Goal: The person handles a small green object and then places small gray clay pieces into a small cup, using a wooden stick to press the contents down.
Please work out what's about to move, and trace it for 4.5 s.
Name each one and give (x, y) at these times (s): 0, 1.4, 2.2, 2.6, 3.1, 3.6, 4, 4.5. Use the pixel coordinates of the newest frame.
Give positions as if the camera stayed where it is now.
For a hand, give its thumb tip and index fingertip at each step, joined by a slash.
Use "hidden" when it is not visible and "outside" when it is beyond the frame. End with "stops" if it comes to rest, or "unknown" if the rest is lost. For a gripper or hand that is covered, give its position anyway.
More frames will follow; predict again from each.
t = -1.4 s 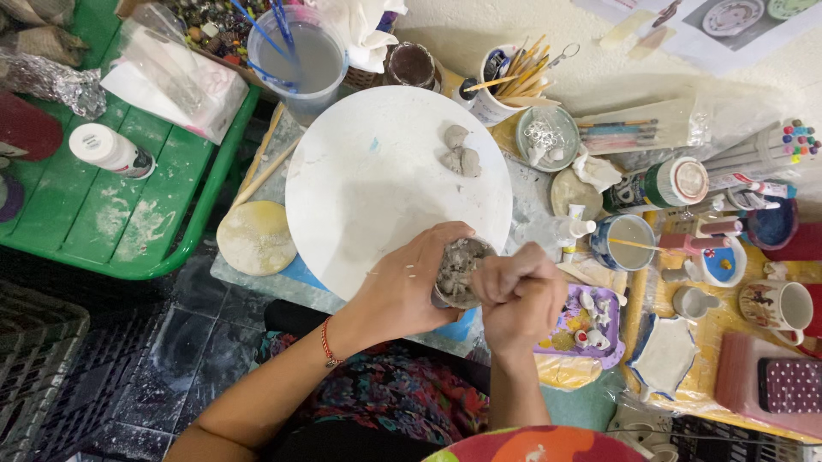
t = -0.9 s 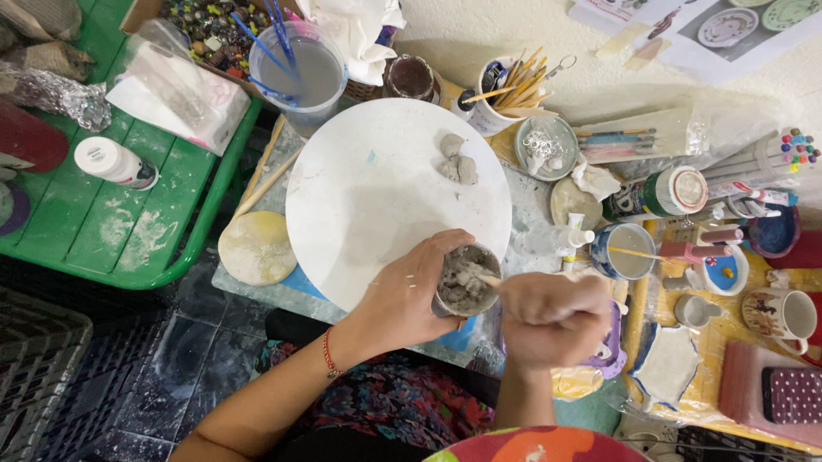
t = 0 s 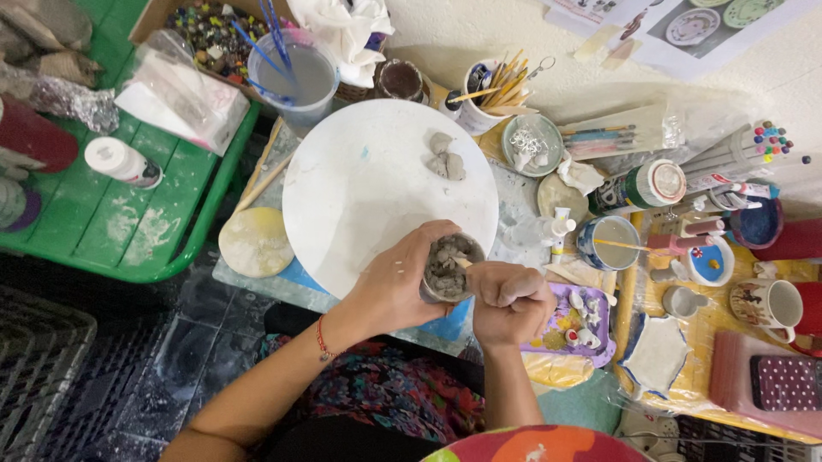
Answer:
small cup of gray clay: (452, 268) (474, 332) stops
flat wooden stick: (464, 263) (498, 340) (485, 333) (482, 334) (472, 337) (494, 351) (485, 336) (483, 340)
left hand: (456, 303)/(450, 228) (481, 370)/(485, 292) stops
right hand: (517, 286)/(508, 304) (606, 375)/(561, 382) (556, 356)/(526, 377) (564, 352)/(530, 374) (512, 384)/(487, 395) (589, 391)/(545, 404) (562, 359)/(531, 386) (570, 383)/(527, 399)

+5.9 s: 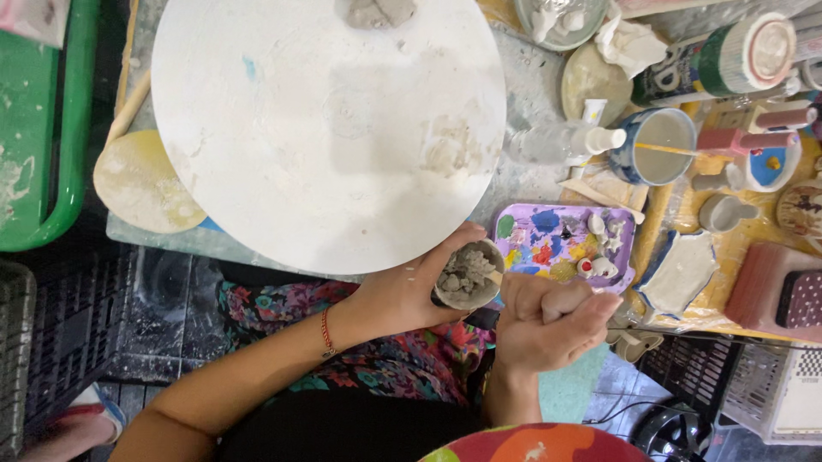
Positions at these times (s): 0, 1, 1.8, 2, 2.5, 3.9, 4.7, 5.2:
flat wooden stick: (496, 277) (483, 270) (491, 289) (485, 283) (483, 291) (497, 275) (480, 281) (474, 279)
right hand: (614, 306)/(560, 327) (586, 283)/(539, 308) (591, 383)/(527, 363) (574, 371)/(518, 355) (586, 381)/(527, 361) (614, 327)/(557, 334) (533, 321)/(539, 340) (511, 314)/(507, 335)

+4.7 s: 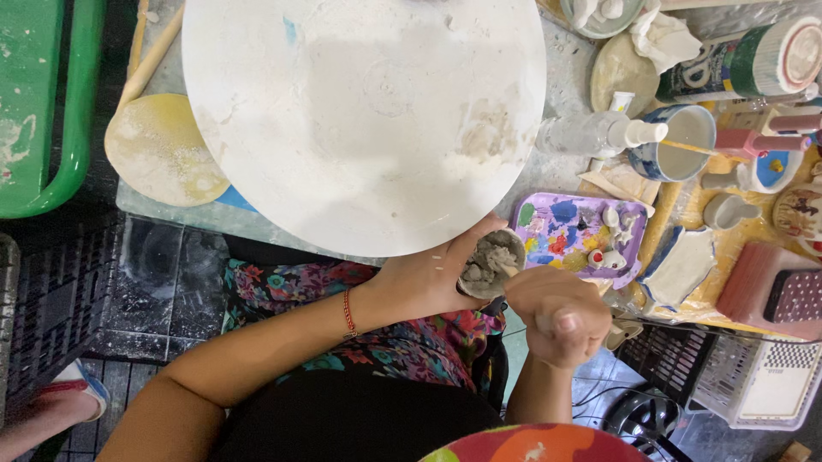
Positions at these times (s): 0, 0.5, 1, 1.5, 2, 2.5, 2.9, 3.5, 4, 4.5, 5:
flat wooden stick: (510, 271) (503, 268) (515, 274) (498, 274) (520, 282) (512, 286) (516, 285) (530, 297) (535, 302) (558, 319) (520, 292)
right hand: (569, 314)/(563, 331) (544, 306)/(529, 325) (631, 345)/(569, 345) (577, 357)/(522, 339) (630, 362)/(569, 354) (604, 350)/(548, 355) (614, 350)/(560, 348) (633, 356)/(579, 359) (640, 360)/(583, 365) (703, 418)/(623, 393) (637, 359)/(573, 356)

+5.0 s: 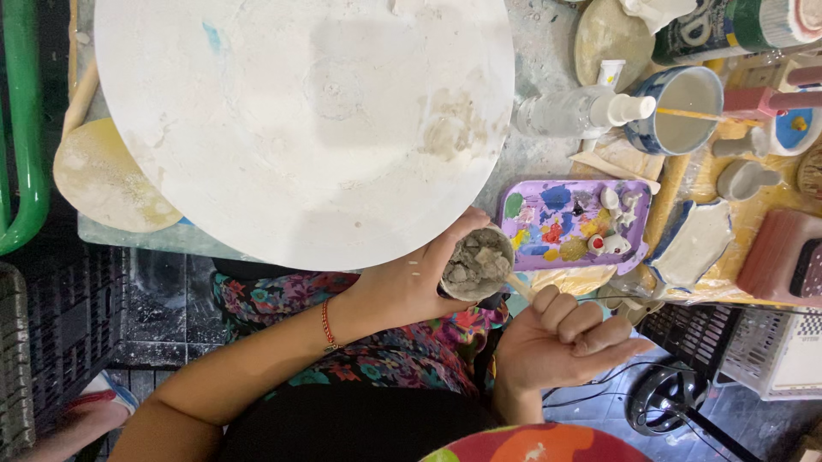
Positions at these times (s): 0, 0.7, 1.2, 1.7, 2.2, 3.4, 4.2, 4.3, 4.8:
flat wooden stick: (520, 286) (537, 319) (512, 296) (523, 301) (523, 304) (550, 310) (519, 290) stops
left hand: (483, 310)/(483, 213) (484, 308)/(489, 215) (485, 305)/(490, 215) (485, 306)/(491, 214) (482, 306)/(488, 211) (487, 312)/(492, 229) (456, 318)/(513, 248) (459, 313)/(516, 248) (473, 309)/(515, 239)
right hand: (651, 356)/(580, 353) (581, 341)/(555, 307) (529, 322)/(527, 301) (542, 327)/(539, 306) (546, 333)/(545, 318) (561, 332)/(568, 315) (540, 341)/(530, 302) (538, 343)/(528, 302) (559, 337)/(539, 293)

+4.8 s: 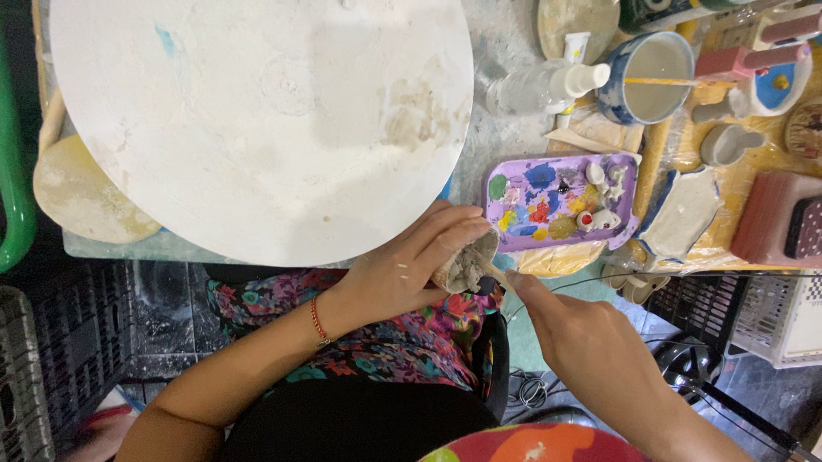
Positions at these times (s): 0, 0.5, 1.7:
flat wooden stick: (496, 273) (491, 285) (502, 291)
left hand: (453, 299)/(485, 226) (452, 299)/(467, 218) (445, 302)/(467, 227)
right hand: (541, 320)/(518, 278) (565, 335)/(526, 280) (563, 341)/(547, 301)

